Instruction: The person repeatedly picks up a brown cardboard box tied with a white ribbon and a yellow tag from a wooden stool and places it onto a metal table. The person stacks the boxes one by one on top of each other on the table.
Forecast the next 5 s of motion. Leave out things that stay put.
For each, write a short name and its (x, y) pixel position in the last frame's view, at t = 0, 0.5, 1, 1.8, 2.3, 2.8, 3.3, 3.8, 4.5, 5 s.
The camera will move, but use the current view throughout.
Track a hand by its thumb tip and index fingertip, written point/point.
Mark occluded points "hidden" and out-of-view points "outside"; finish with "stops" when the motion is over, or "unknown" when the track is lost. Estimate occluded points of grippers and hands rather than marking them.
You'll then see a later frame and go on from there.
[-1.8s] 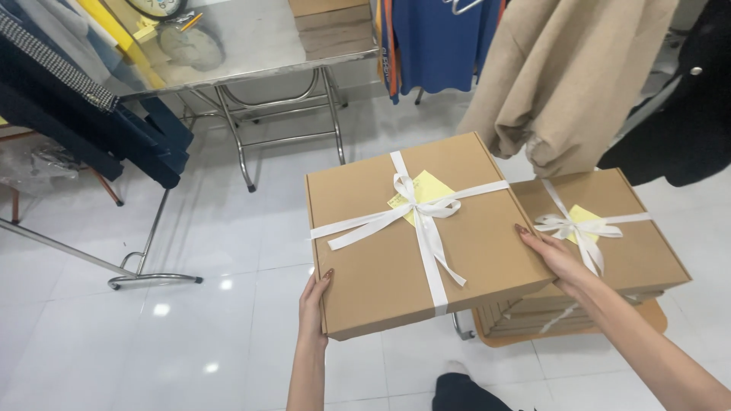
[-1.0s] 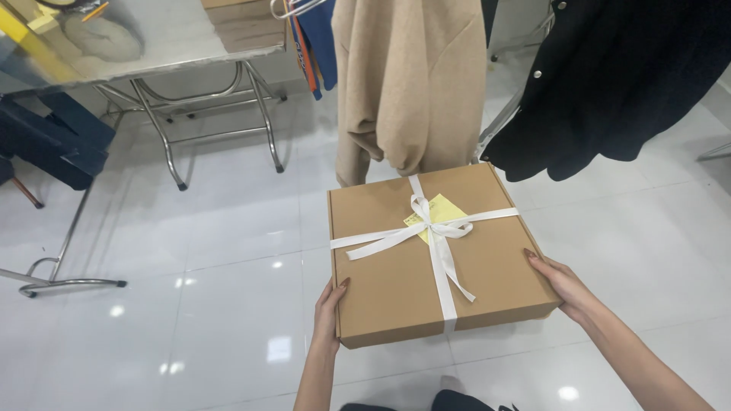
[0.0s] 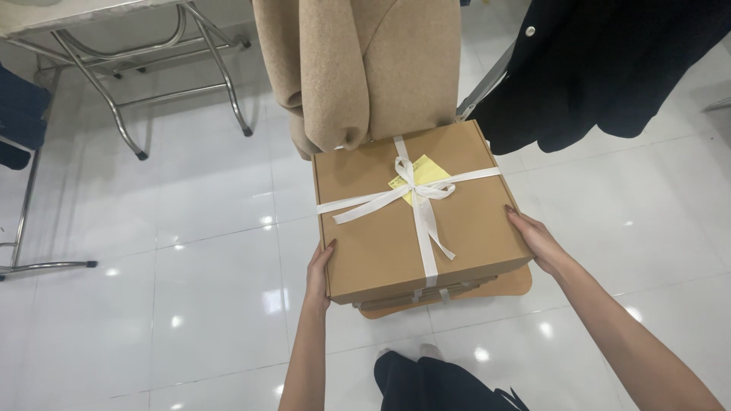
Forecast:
brown cardboard box with white ribbon and yellow tag: (416, 208) (421, 209) (425, 195) (425, 195) (425, 195) hidden hidden hidden hidden hidden
left hand: (336, 241)/(329, 230) (346, 244)/(335, 237) (250, 254)/(232, 230) outside outside outside outside outside outside outside
right hand: (503, 208)/(504, 207) (502, 213)/(506, 213) (531, 188)/(522, 179) (289, 171)/(283, 173) (201, 106)/(196, 122) (142, 67)/(149, 70) (105, 25)/(102, 36) (87, 3)/(85, 13) outside outside

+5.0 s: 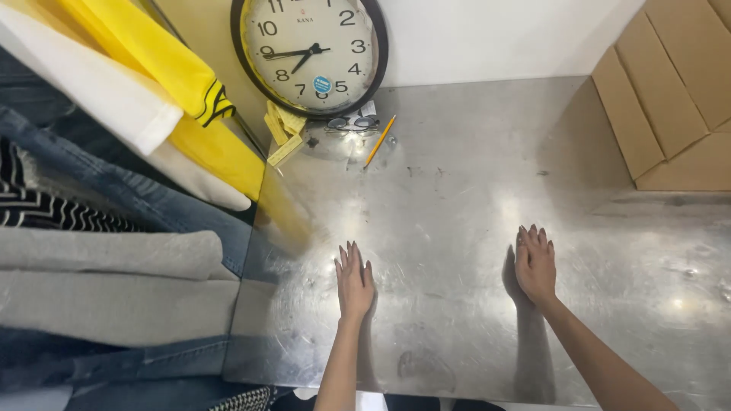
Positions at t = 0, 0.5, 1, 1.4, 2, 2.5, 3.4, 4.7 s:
left hand: (368, 263)/(355, 242) (370, 246)/(351, 229) (369, 246)/(351, 227) (369, 245)/(351, 224) (370, 246)/(353, 228) (371, 250)/(353, 229) (411, 276)/(416, 282) outside
right hand: (521, 243)/(520, 226) (507, 246)/(523, 225) (511, 245)/(521, 224) (515, 247)/(522, 223) (507, 243)/(520, 223) (496, 242)/(518, 223) (560, 240)/(550, 233) outside

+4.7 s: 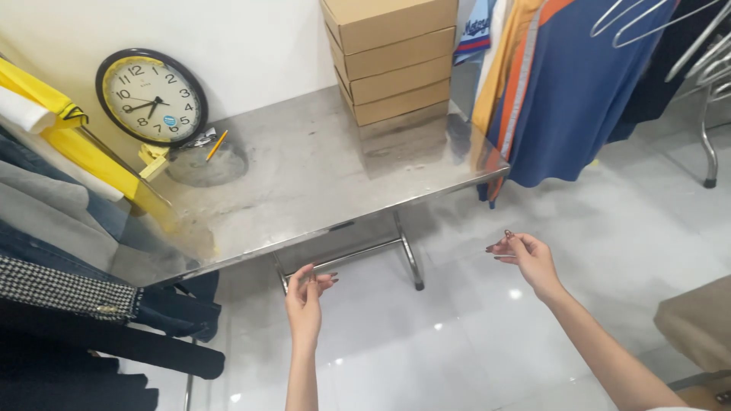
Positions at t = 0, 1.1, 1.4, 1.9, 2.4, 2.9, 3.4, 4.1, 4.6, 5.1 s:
brown cardboard box with white ribbon and yellow tag: hidden outside outside outside outside outside outside outside outside (585, 318)
left hand: (311, 277)/(313, 268) outside outside outside outside outside outside outside outside outside/(490, 409)
right hand: (509, 235)/(501, 245) outside outside outside outside outside outside outside outside (725, 316)/(702, 307)

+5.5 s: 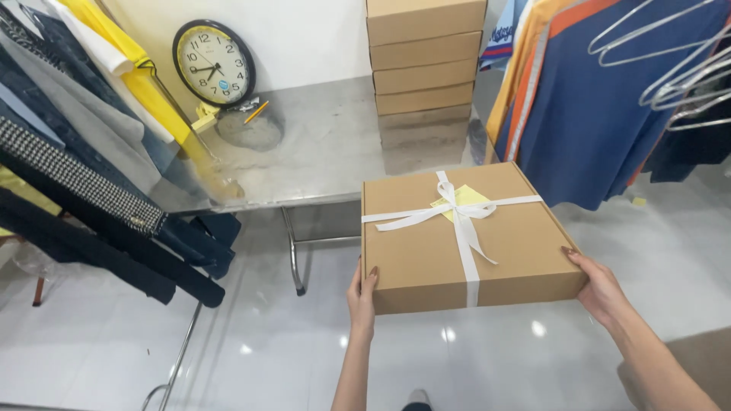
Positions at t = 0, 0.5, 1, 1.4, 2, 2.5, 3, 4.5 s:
brown cardboard box with white ribbon and yellow tag: (464, 231) (440, 185) (443, 144) (439, 132) (442, 135) (437, 141) stops
left hand: (373, 275)/(364, 258) (363, 209)/(360, 203) (380, 166)/(373, 163) (389, 158)/(376, 154) (392, 163)/(380, 158) (369, 177)/(372, 169) (381, 226)/(387, 218) outside
right hand: (569, 253)/(561, 248) (526, 203)/(520, 203) (516, 158)/(512, 158) (499, 135)/(502, 139) (499, 140)/(507, 145) (551, 185)/(542, 184) (610, 259)/(595, 251) outside

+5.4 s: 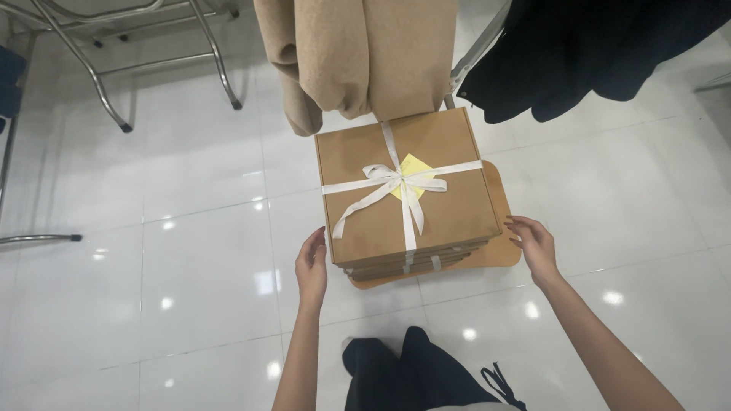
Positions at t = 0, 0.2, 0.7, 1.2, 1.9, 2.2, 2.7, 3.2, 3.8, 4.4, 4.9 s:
brown cardboard box with white ribbon and yellow tag: (403, 186) (404, 187) (404, 188) (395, 193) (222, 209) (145, 181) (95, 47) outside outside outside outside
left hand: (322, 246)/(320, 229) (334, 250)/(321, 237) (344, 241)/(333, 239) (317, 259)/(307, 249) (91, 315)/(100, 294) outside/(9, 278) outside outside outside outside outside
right hand: (512, 226)/(511, 218) (496, 226)/(503, 218) (490, 209)/(489, 214) (500, 217)/(498, 223) (332, 238)/(344, 221) (268, 208)/(280, 205) (222, 73)/(241, 78) outside outside outside outside

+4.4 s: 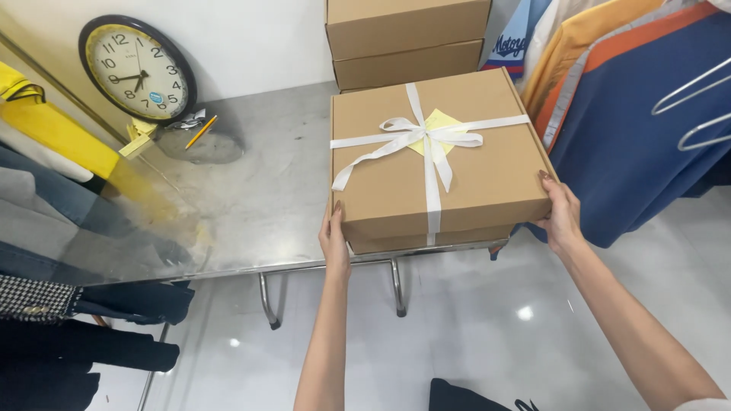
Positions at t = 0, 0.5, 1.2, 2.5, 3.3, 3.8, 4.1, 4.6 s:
brown cardboard box with white ribbon and yellow tag: (431, 152) (427, 157) (426, 157) (431, 173) (431, 173) (431, 173) (431, 173) hidden
left hand: (342, 207)/(337, 199) (348, 206)/(340, 200) (353, 204)/(343, 199) (420, 410)/(421, 383) outside outside outside outside
right hand: (544, 175)/(540, 178) (526, 181)/(523, 188) (518, 165)/(524, 184) (722, 408)/(684, 396) outside outside outside outside

